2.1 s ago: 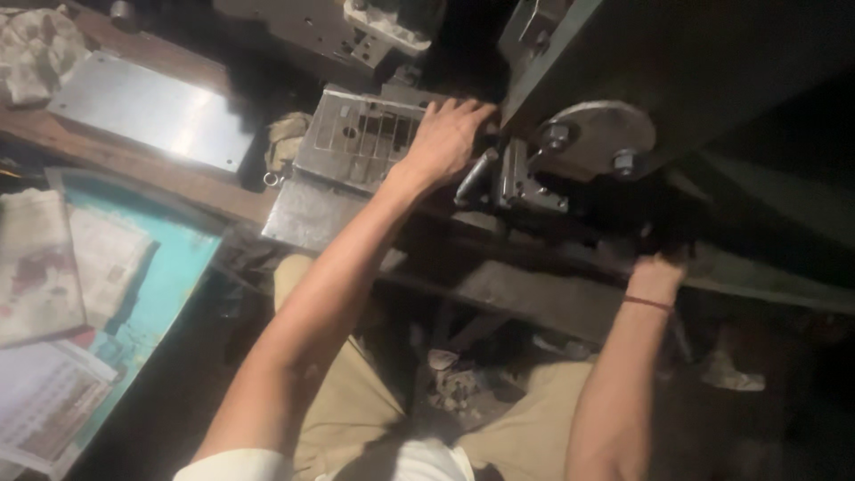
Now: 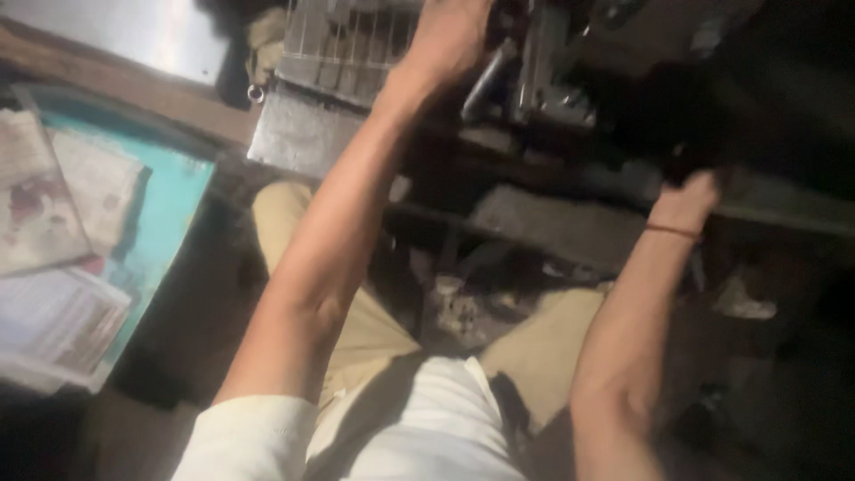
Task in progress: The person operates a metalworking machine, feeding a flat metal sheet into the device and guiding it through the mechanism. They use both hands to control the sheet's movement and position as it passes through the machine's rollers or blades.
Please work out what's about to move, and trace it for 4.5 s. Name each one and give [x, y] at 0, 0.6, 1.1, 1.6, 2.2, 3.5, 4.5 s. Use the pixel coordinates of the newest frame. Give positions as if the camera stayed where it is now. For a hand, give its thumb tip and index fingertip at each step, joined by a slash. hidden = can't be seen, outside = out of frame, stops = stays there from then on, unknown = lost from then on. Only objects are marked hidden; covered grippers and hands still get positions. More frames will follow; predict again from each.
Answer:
metal wire grid rack: [358, 33] [362, 42] [345, 44] [337, 39] [350, 53] [336, 34] [342, 33]
left hand: [488, 23]/outside [481, 29]/outside [484, 54]/outside [476, 40]/[495, 1] [486, 55]/[490, 6] [488, 43]/[498, 2] [491, 45]/outside
right hand: [725, 134]/[718, 108] [722, 155]/[720, 125] [728, 151]/[722, 129] [728, 149]/[717, 132] [704, 141]/[699, 123] [718, 151]/[709, 127] [714, 149]/[705, 125]

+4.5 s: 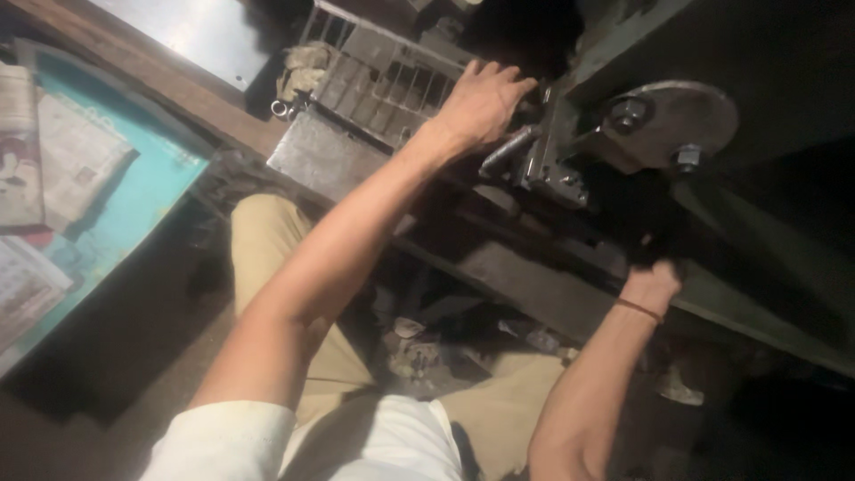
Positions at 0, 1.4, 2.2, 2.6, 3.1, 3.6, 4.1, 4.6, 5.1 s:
metal wire grid rack: [385, 77] [384, 84] [377, 64] [381, 62] [385, 80] [387, 79] [383, 76] [375, 51] [378, 56]
left hand: [516, 114]/[530, 79] [509, 107]/[526, 71] [523, 134]/[526, 72] [507, 111]/[529, 75] [497, 112]/[524, 74] [501, 103]/[530, 65] [501, 101]/[527, 66] [513, 109]/[525, 72] [513, 107]/[534, 65]
right hand: [687, 237]/[679, 215] [691, 236]/[687, 209] [706, 244]/[702, 223] [699, 234]/[691, 211] [681, 232]/[675, 207] [696, 217]/[693, 199] [694, 229]/[690, 204] [697, 233]/[691, 210] [717, 242]/[710, 217]

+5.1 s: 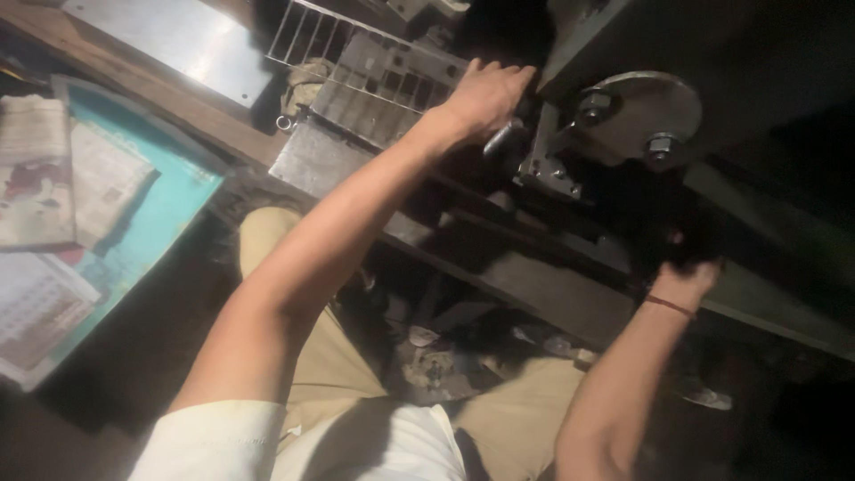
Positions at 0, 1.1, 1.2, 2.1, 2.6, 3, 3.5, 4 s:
right hand: [723, 235]/[714, 210] [694, 218]/[691, 199] [692, 222]/[690, 200] [696, 226]/[688, 202] [719, 234]/[715, 210] [701, 222]/[692, 197] [695, 215]/[687, 190] [695, 213]/[686, 189]

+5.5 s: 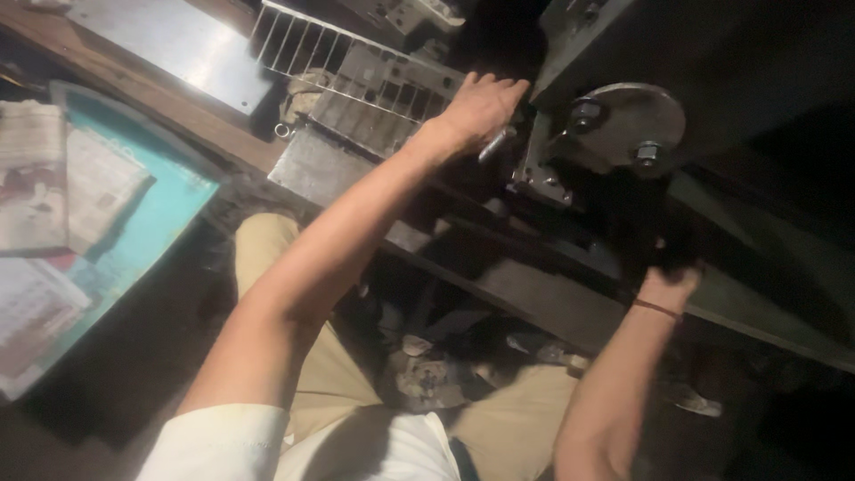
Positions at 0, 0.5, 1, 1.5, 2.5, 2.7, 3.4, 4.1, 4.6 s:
metal wire grid rack: [361, 69] [364, 76] [361, 92] [366, 83] [362, 77] [355, 64] [361, 81] [372, 90] [361, 87]
left hand: [505, 123]/[522, 81] [499, 112]/[524, 84] [495, 114]/[519, 84] [497, 114]/[523, 84] [521, 130]/[526, 80] [512, 121]/[526, 80] [496, 115]/[522, 85] [508, 120]/[525, 83] [498, 120]/[520, 82]
right hand: [700, 246]/[695, 218] [680, 229]/[676, 209] [686, 217]/[678, 198] [685, 226]/[677, 202] [708, 237]/[696, 216] [708, 241]/[698, 220] [685, 219]/[679, 202] [682, 221]/[680, 205] [695, 232]/[686, 209]

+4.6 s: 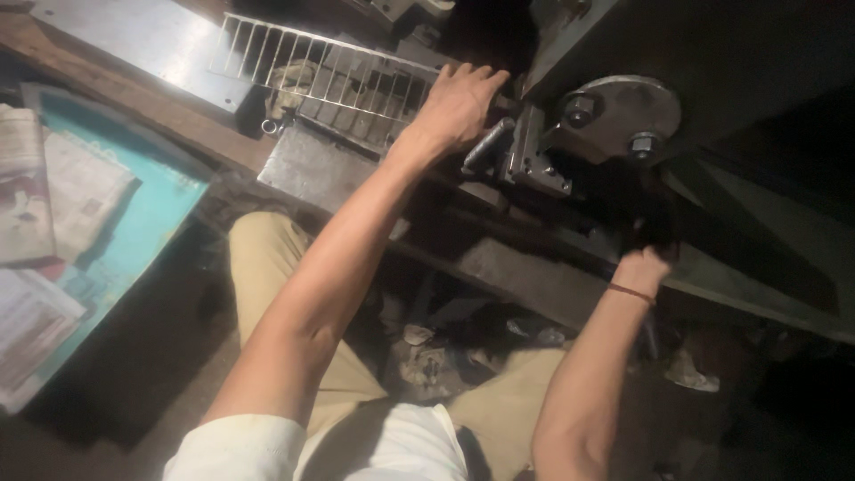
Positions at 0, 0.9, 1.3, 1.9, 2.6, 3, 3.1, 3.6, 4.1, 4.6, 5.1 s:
metal wire grid rack: [337, 75] [337, 47] [341, 56] [342, 64] [345, 76] [341, 70] [342, 70] [335, 64] [336, 67] [334, 67] [342, 80]
left hand: [479, 108]/[500, 69] [502, 107]/[516, 56] [506, 114]/[516, 56] [511, 115]/[514, 49] [505, 103]/[502, 40] [486, 92]/[505, 60] [483, 83]/[506, 58] [500, 108]/[502, 61] [498, 106]/[503, 60] [496, 102]/[500, 60] [482, 93]/[504, 64]
right hand: [681, 223]/[672, 199] [710, 229]/[698, 208] [705, 211]/[692, 187] [698, 212]/[685, 191] [681, 221]/[672, 200] [672, 215]/[666, 196] [667, 211]/[663, 193] stops

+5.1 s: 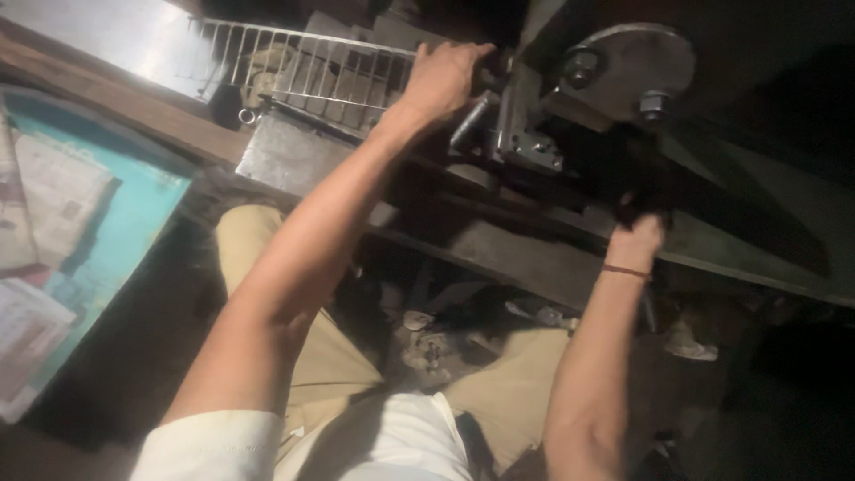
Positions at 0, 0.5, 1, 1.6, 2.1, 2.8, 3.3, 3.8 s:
metal wire grid rack: [315, 71] [309, 65] [302, 58] [299, 44] [291, 38] [312, 55] [304, 43] [307, 40]
left hand: [466, 76]/[487, 42] [478, 78]/[485, 38] [457, 62]/[482, 25] [468, 68]/[477, 26] [481, 71]/[483, 19] [482, 84]/[481, 19] [473, 66]/[480, 21] [467, 64]/[481, 17]
right hand: [663, 183]/[660, 169] [668, 186]/[663, 167] [662, 179]/[660, 168] [669, 188]/[661, 166] [681, 179]/[670, 158] [666, 176]/[661, 157] [663, 167]/[658, 151] [673, 185]/[665, 158]

